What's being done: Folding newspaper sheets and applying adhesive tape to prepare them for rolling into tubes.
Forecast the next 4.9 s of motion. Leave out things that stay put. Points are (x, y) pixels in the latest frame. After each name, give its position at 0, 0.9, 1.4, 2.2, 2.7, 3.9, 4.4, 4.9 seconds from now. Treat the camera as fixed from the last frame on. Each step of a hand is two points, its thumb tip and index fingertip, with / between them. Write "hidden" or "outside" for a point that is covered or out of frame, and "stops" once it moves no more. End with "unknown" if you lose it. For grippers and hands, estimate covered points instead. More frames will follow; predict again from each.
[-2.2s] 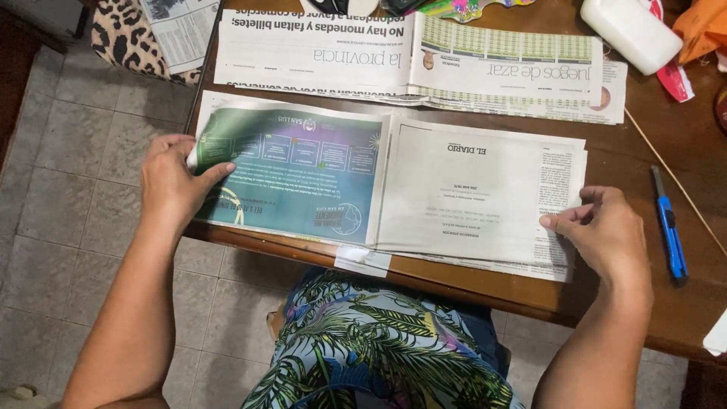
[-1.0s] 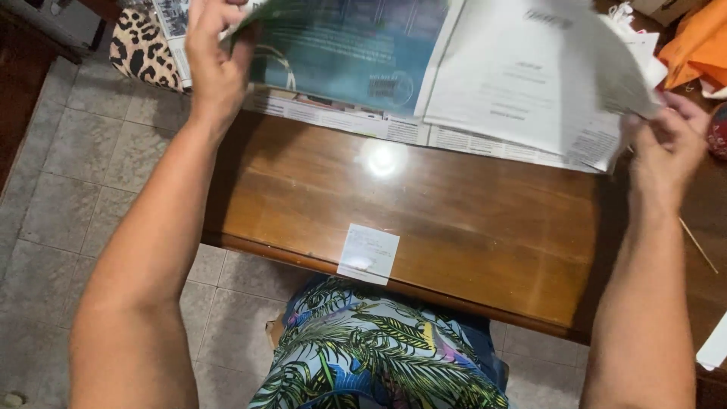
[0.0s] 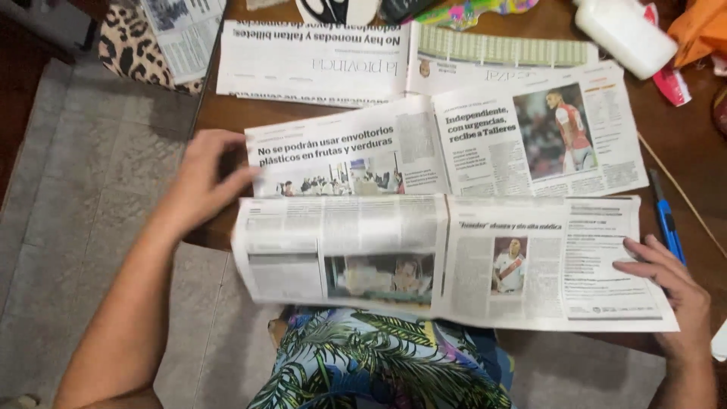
newspaper half-sheet with green and purple advert: (445, 259) (441, 256) (438, 251) (446, 238) (446, 238) (461, 226) stops
newspaper half-sheet with office and footballer photos: (437, 148) (451, 97) (446, 110) stops
left hand: (257, 172)/(245, 142) (304, 44)/(288, 19) (399, 300)/(422, 246) (406, 303)/(441, 272) (412, 260)/(411, 265) (435, 202)/(425, 198) (428, 198)/(421, 192) (436, 203)/(436, 195)
right hand: (627, 279)/(620, 266) (620, 285)/(622, 264) (622, 292)/(616, 262) (646, 276)/(629, 262) (645, 270)/(648, 265) (464, 275)/(471, 238) (465, 256)/(476, 223) (467, 260)/(474, 221)

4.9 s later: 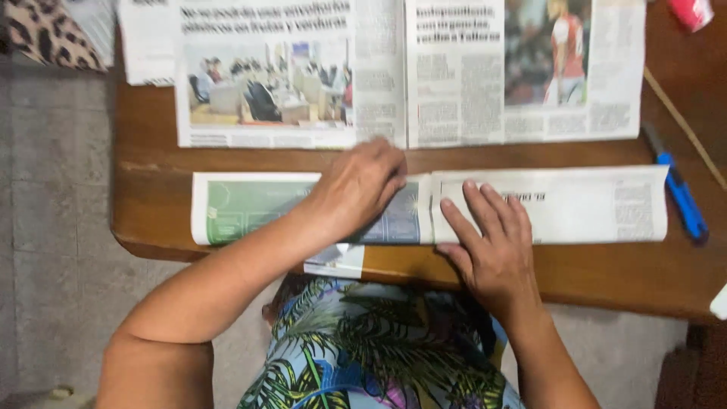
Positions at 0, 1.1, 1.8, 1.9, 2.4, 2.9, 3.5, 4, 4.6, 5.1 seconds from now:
newspaper half-sheet with green and purple advert: (427, 208) (431, 231) (415, 230) (415, 230) (413, 233) (385, 222) (443, 229) (450, 232) (452, 231) (455, 228)
left hand: (399, 184)/(398, 174) (224, 196)/(218, 177) (223, 203)/(201, 189) (222, 204)/(202, 191) (222, 203)/(204, 186) (228, 198)/(212, 177) (227, 200)/(235, 187) (229, 201)/(243, 187) (234, 198)/(250, 190) (237, 200)/(247, 190)
right hand: (437, 248)/(442, 202) (446, 200)/(452, 196) (450, 194)/(449, 185) (452, 194)/(450, 184) (444, 193)/(444, 183) (362, 197)/(361, 173) (278, 193)/(278, 190) stops

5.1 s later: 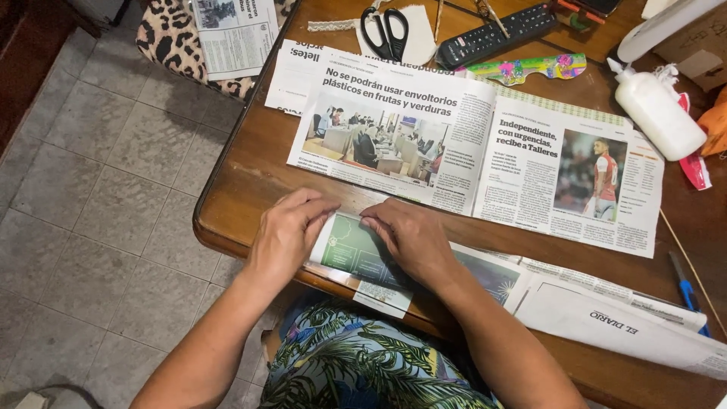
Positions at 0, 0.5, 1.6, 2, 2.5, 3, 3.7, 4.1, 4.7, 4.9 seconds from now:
newspaper half-sheet with green and purple advert: (518, 289) (524, 290) (498, 286) (501, 285) (498, 282) (508, 282) (521, 285) (484, 275) (474, 264) (473, 264)
left hand: (328, 217)/(339, 212) (333, 218)/(347, 212) (333, 215)/(331, 197) (328, 209)/(326, 190) (362, 253)/(365, 230) (363, 254)/(366, 230) (364, 262)/(369, 232) (375, 257)/(364, 229) (387, 271)/(366, 225) (388, 270)/(365, 224)
right hand: (367, 221)/(363, 219) (366, 221)/(365, 220) (362, 218)/(361, 217) (361, 217)/(359, 215) (360, 210)/(363, 210) (378, 226)/(393, 216) (410, 239)/(434, 232) (417, 235)/(427, 239) (418, 231)/(430, 236) (419, 229)/(433, 237)

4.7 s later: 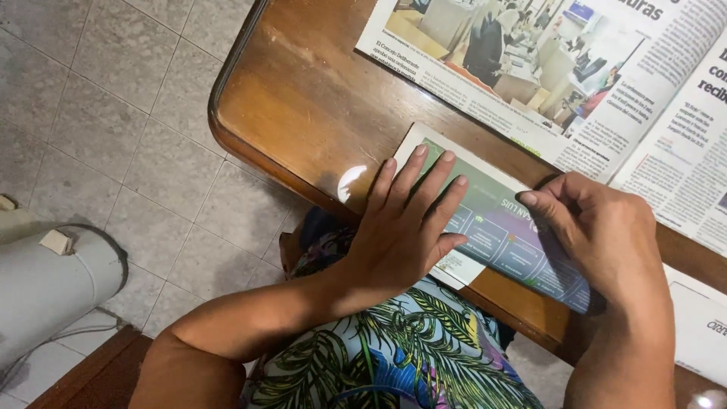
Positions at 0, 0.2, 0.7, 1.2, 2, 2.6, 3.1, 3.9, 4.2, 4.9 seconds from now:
newspaper half-sheet with green and purple advert: (608, 278) (606, 277) (610, 281) (635, 304) (631, 294) (630, 293) (632, 294) (630, 296) (626, 294) (640, 301)
left hand: (464, 239)/(465, 182) (465, 239)/(464, 181) (464, 231)/(466, 181) (473, 230)/(472, 175) (477, 235)/(492, 179) (475, 236)/(490, 179) (478, 235)/(490, 178) (474, 247)/(484, 180) (499, 264)/(568, 230) (563, 298)/(611, 232)
right hand: (526, 200)/(538, 209) (526, 197)/(539, 210) (524, 199)/(539, 211) (562, 253)/(570, 244) (676, 304)/(685, 310) (677, 302)/(696, 319) (684, 303)/(686, 287) (609, 312)/(677, 307) (592, 308)/(680, 299) outside

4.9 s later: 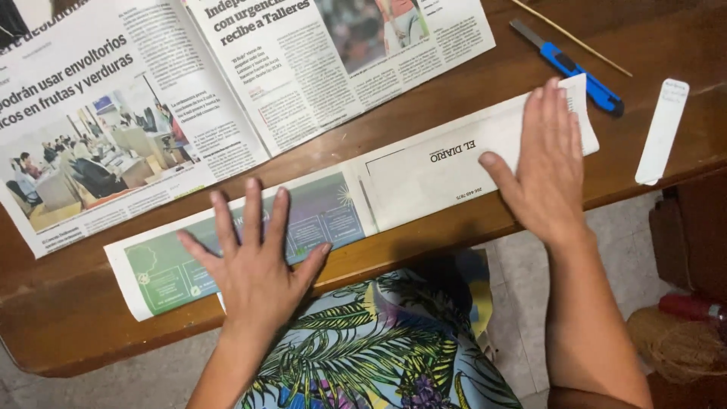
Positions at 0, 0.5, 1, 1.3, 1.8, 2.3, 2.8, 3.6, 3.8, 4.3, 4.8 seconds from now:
newspaper half-sheet with green and purple advert: (363, 197) (358, 208) (341, 233) (350, 216) (351, 209) (358, 208) (365, 201) (373, 194) (341, 221) (320, 233) (326, 228)
left hand: (329, 245)/(282, 185) (207, 292)/(143, 243) (205, 297)/(183, 281) (331, 271)/(328, 263) (333, 260)/(323, 261) (288, 276)/(285, 280) (203, 313)/(197, 313) (158, 330)/(152, 322) (139, 331)/(135, 320) (227, 312)/(218, 306) (215, 308)/(217, 335)
right hand: (486, 156)/(540, 89) (511, 152)/(569, 87) (387, 239)/(389, 225) (348, 258)/(355, 248) (354, 249)/(363, 249) (457, 217)/(464, 210) (542, 174)/(546, 172) (593, 146)/(603, 148) (617, 139)/(618, 135) (257, 298)/(256, 291) (273, 289)/(279, 287)

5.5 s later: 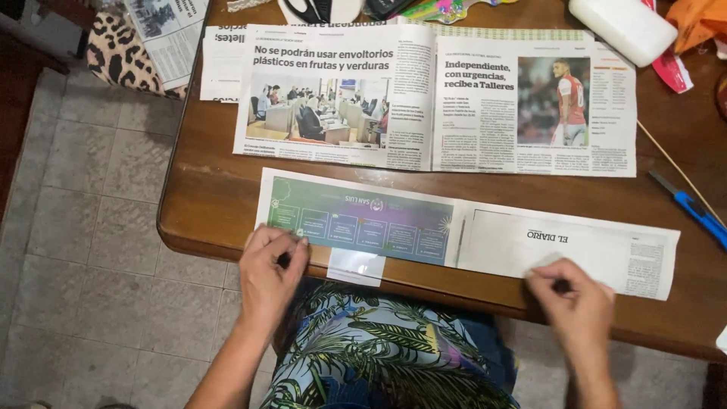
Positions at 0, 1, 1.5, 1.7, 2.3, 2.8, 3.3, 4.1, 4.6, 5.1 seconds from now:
newspaper half-sheet with green and purple advert: (460, 234) (435, 235) (435, 235) (415, 233) (413, 218) (413, 218) (413, 218) (419, 205) (423, 203) (410, 203)
blue utility knife: (695, 210) (695, 210) (695, 213) (686, 231) (555, 267) (605, 245) (682, 316) (685, 262) (670, 282) (657, 280)
left hand: (307, 246)/(301, 249) (245, 235)/(240, 252) (224, 232)/(220, 248) (214, 229)/(212, 245) (202, 225)/(201, 242) outside unknown
right hand: (528, 276)/(531, 275) (682, 308)/(690, 305) (669, 225)/(695, 208) (680, 226)/(696, 223) (536, 251)/(550, 253) (609, 251)/(620, 238) (686, 314)/(699, 291) (693, 252)/(696, 240) (666, 269)/(660, 262) (657, 275)/(651, 262)

